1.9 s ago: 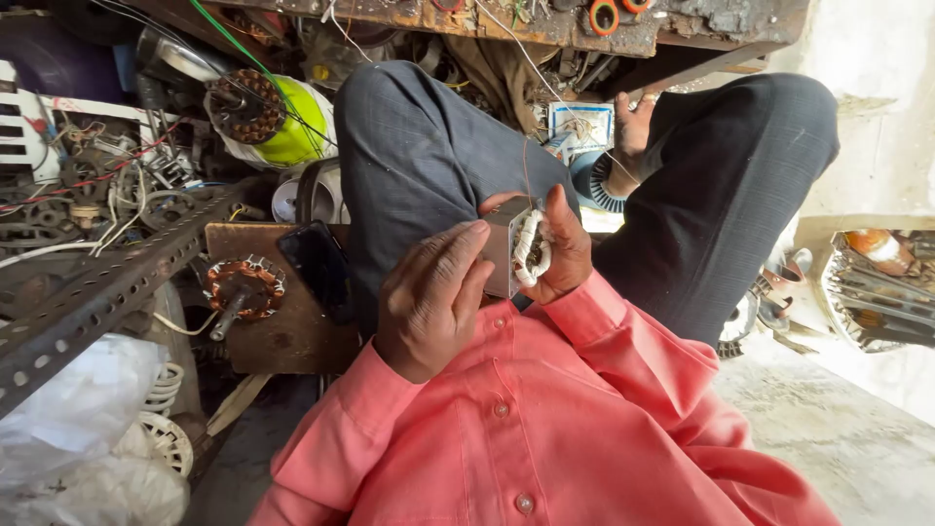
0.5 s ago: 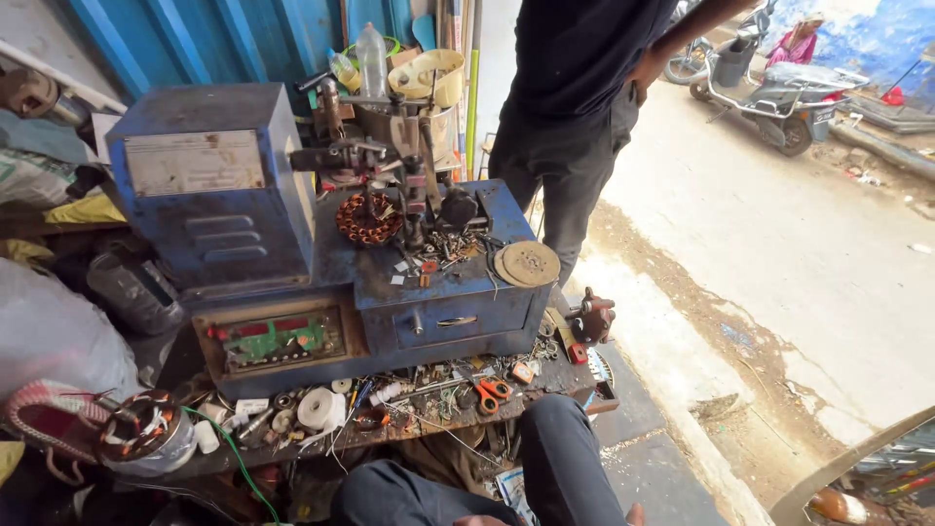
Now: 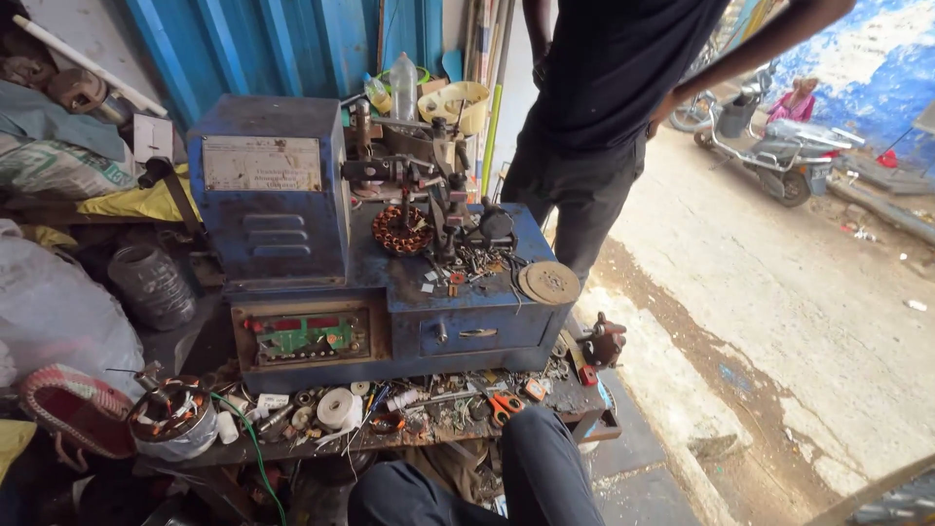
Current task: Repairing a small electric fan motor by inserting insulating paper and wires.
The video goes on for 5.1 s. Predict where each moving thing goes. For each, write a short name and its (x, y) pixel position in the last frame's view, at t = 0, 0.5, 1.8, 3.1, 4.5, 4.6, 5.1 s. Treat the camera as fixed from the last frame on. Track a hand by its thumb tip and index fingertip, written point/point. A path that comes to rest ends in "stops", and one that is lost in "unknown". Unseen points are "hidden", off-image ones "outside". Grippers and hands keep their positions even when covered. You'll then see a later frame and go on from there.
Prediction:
small copper wire coil: (387, 424) (387, 424) (387, 424) outside outside outside outside

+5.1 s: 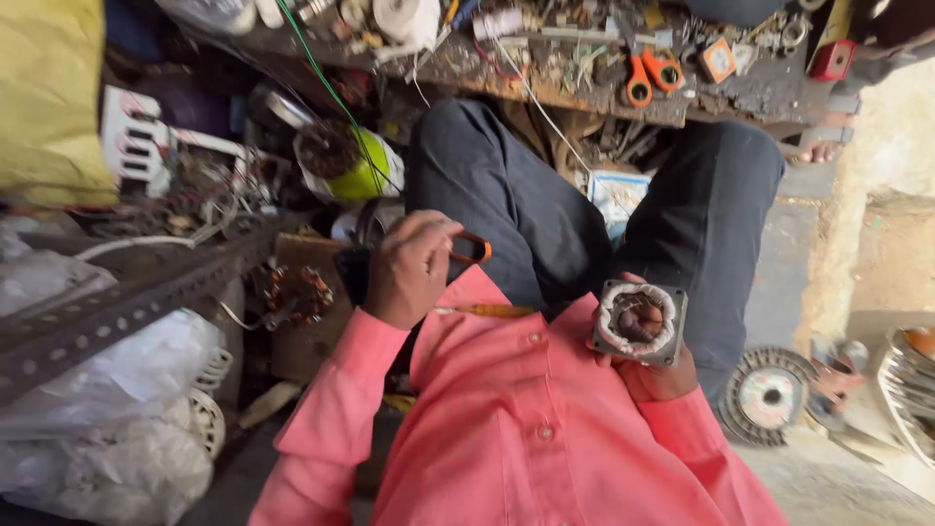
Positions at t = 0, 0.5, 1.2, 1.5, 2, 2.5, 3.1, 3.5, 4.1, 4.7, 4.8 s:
square metal motor stator with white-wrapped windings: (638, 321) (632, 351) (641, 341) (635, 338) (632, 339) (623, 341) (613, 348) stops
small copper wire coil: (467, 248) (463, 260) (466, 257) (464, 255) (464, 255) (463, 255) (547, 328) (583, 335) stops
left hand: (449, 241)/(461, 225) (454, 258)/(464, 243) (452, 247)/(456, 240) (384, 247)/(386, 229) (441, 229)/(423, 209) (427, 238)/(419, 220) (535, 314)/(543, 299) (570, 327)/(572, 315) (572, 330)/(566, 337) (562, 356)/(569, 335) (560, 348)/(564, 339)
right hand: (630, 319)/(626, 278) (631, 339)/(622, 302) (612, 344)/(607, 301) (617, 338)/(614, 295) (615, 338)/(610, 296) (609, 341)/(606, 296) (603, 365)/(601, 318) (591, 375)/(595, 307) (631, 344)/(596, 309) (617, 350)/(598, 309) (621, 342)/(599, 312)

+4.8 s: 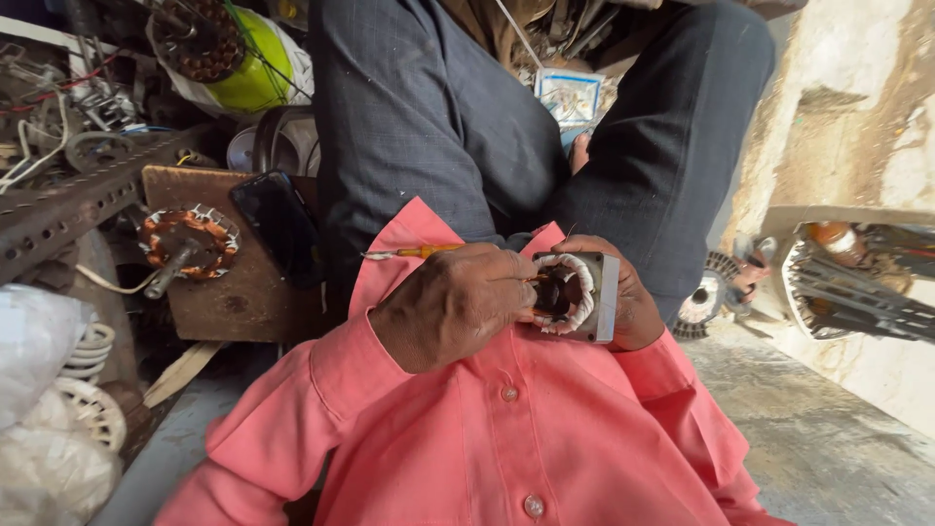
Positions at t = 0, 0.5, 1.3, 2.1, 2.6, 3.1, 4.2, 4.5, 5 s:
square metal motor stator with white-wrapped windings: (573, 295) (573, 296) (575, 319) (570, 311) (579, 308) (583, 296) (609, 308) stops
small copper wire coil: (548, 289) (553, 296) hidden (544, 307) (556, 306) (559, 296) (589, 322) stops
left hand: (526, 311)/(530, 299) (516, 309)/(519, 317) (532, 342)/(508, 344) (467, 182)/(461, 181) outside outside (546, 304)/(557, 282) (550, 312)/(565, 294) (556, 300)/(559, 272)
right hand: (590, 287)/(562, 250) (586, 289)/(552, 247) (582, 312)/(559, 270) (612, 308)/(562, 262) (611, 294)/(570, 262) (621, 281)/(572, 251) (610, 299)/(579, 266) (614, 301)/(581, 264) (607, 298)/(578, 260)

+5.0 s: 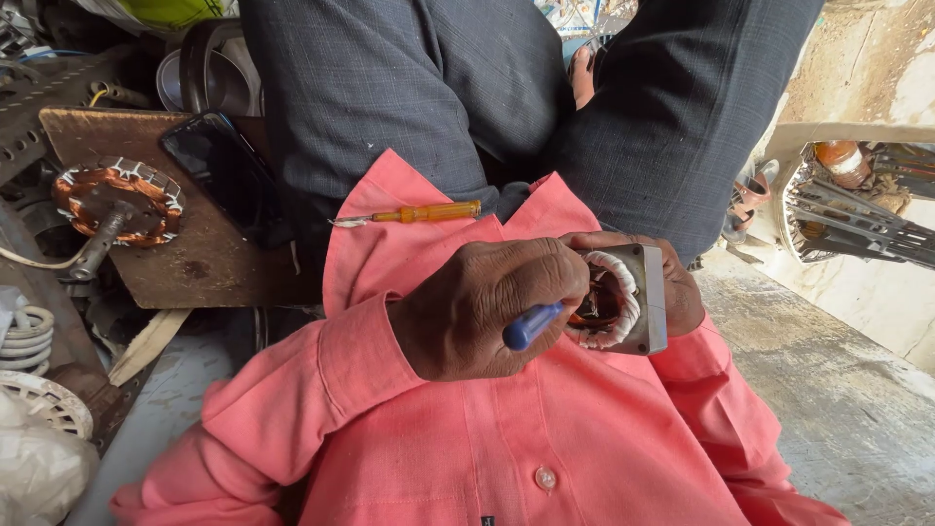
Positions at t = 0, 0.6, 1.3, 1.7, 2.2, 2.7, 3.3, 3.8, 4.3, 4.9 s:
square metal motor stator with white-wrapped windings: (615, 298) (611, 305) (600, 315) (599, 316) (601, 303) (605, 308) (600, 304) (598, 308) (595, 309) (596, 318)
small copper wire coil: (592, 307) (589, 309) (573, 316) (573, 313) hidden hidden hidden hidden (570, 309) (569, 323)
blue-handled screwdriver: (538, 321) (524, 331) (500, 331) (481, 317) (526, 335) (538, 345) (504, 360) (494, 371) (494, 349) (492, 344)
left hand: (567, 315)/(576, 292) (562, 316)/(565, 305) (536, 316)/(542, 310) (546, 314)/(542, 303) (538, 319)/(561, 308) (546, 329)/(561, 334) (537, 334)/(551, 330) (520, 350)/(536, 338) (533, 338)/(531, 329) (530, 326)/(521, 322)
right hand: (614, 290)/(583, 244) (620, 306)/(580, 246) (605, 302)/(574, 252) (633, 298)/(575, 251) (625, 281)/(570, 248) (628, 287)/(571, 251) (615, 297)/(564, 250) (597, 296)/(560, 252) (608, 293)/(560, 253) (592, 299)/(560, 268)

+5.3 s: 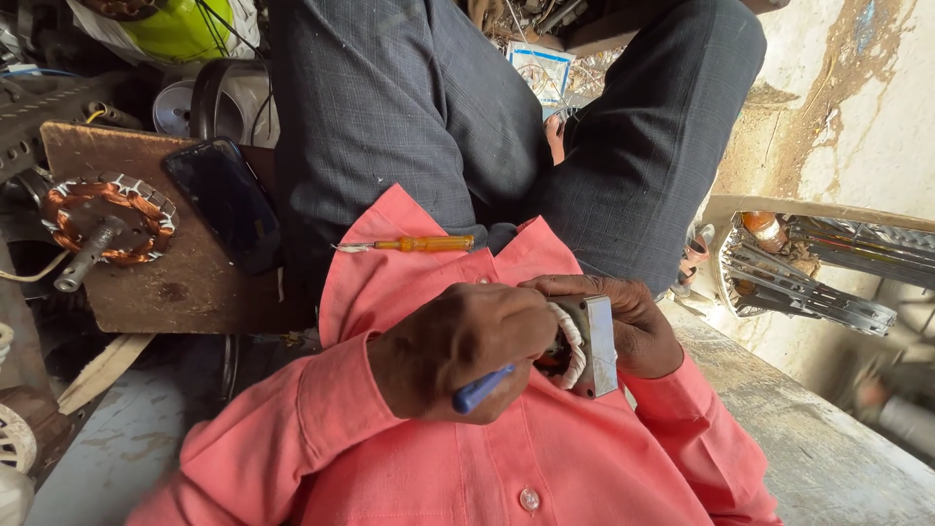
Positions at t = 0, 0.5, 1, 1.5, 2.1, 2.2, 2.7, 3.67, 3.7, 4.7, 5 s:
square metal motor stator with white-wrapped windings: (579, 345) (577, 344) (583, 346) (574, 341) (583, 335) (580, 337) stops
small copper wire coil: (553, 346) (548, 345) (549, 343) (549, 340) (554, 333) (555, 332) (554, 326) (552, 328) (552, 329) hidden hidden
blue-handled screwdriver: (488, 386) (486, 367) (503, 402) (453, 341) (493, 393) (484, 391) (485, 399) (494, 391) (491, 390) (492, 366) (491, 381)
left hand: (521, 357)/(520, 352) (524, 354)/(519, 348) (529, 366)/(535, 364) (502, 336)/(503, 330) (526, 364)/(534, 360) (523, 368)/(526, 363) (518, 366)/(538, 363) (514, 364)/(528, 358) (512, 362)/(522, 359) (514, 354)/(517, 350) (517, 363)/(521, 362)
right hand: (571, 325)/(542, 288) (578, 326)/(548, 286) (573, 336)/(543, 294) (572, 340)/(545, 286) (590, 321)/(549, 285) (584, 323)/(547, 286) (603, 322)/(548, 283) (600, 322)/(545, 283) (592, 321)/(544, 282) (585, 313)/(546, 279) (589, 322)/(542, 285)

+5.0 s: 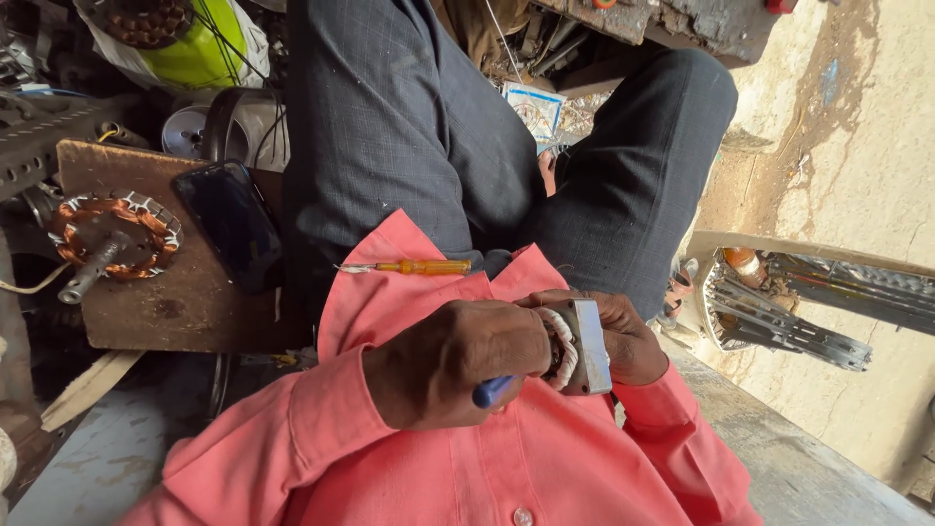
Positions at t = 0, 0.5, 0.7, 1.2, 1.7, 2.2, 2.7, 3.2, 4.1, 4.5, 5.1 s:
blue-handled screwdriver: (497, 389) (471, 408) (486, 398) (475, 381) (478, 374) (472, 388) (477, 385) (487, 373) (528, 393) (522, 378) (449, 298)
left hand: (521, 372)/(526, 370) (511, 393)/(521, 381) (513, 374)/(522, 364) (509, 365)/(512, 357) (509, 365)/(506, 357) (501, 374)/(511, 363) (507, 374)/(504, 360) (509, 361)/(520, 350) (524, 359)/(514, 359) (515, 355)/(514, 348) (493, 308)/(497, 303)
right hand: (587, 337)/(542, 303) (570, 345)/(535, 298) (571, 338)/(539, 299) (572, 332)/(540, 299) (574, 336)/(540, 303) (575, 333)/(540, 302) (567, 353)/(544, 302) (572, 351)/(544, 302) (568, 375)/(537, 315) (566, 346)/(536, 317) (582, 342)/(540, 302)

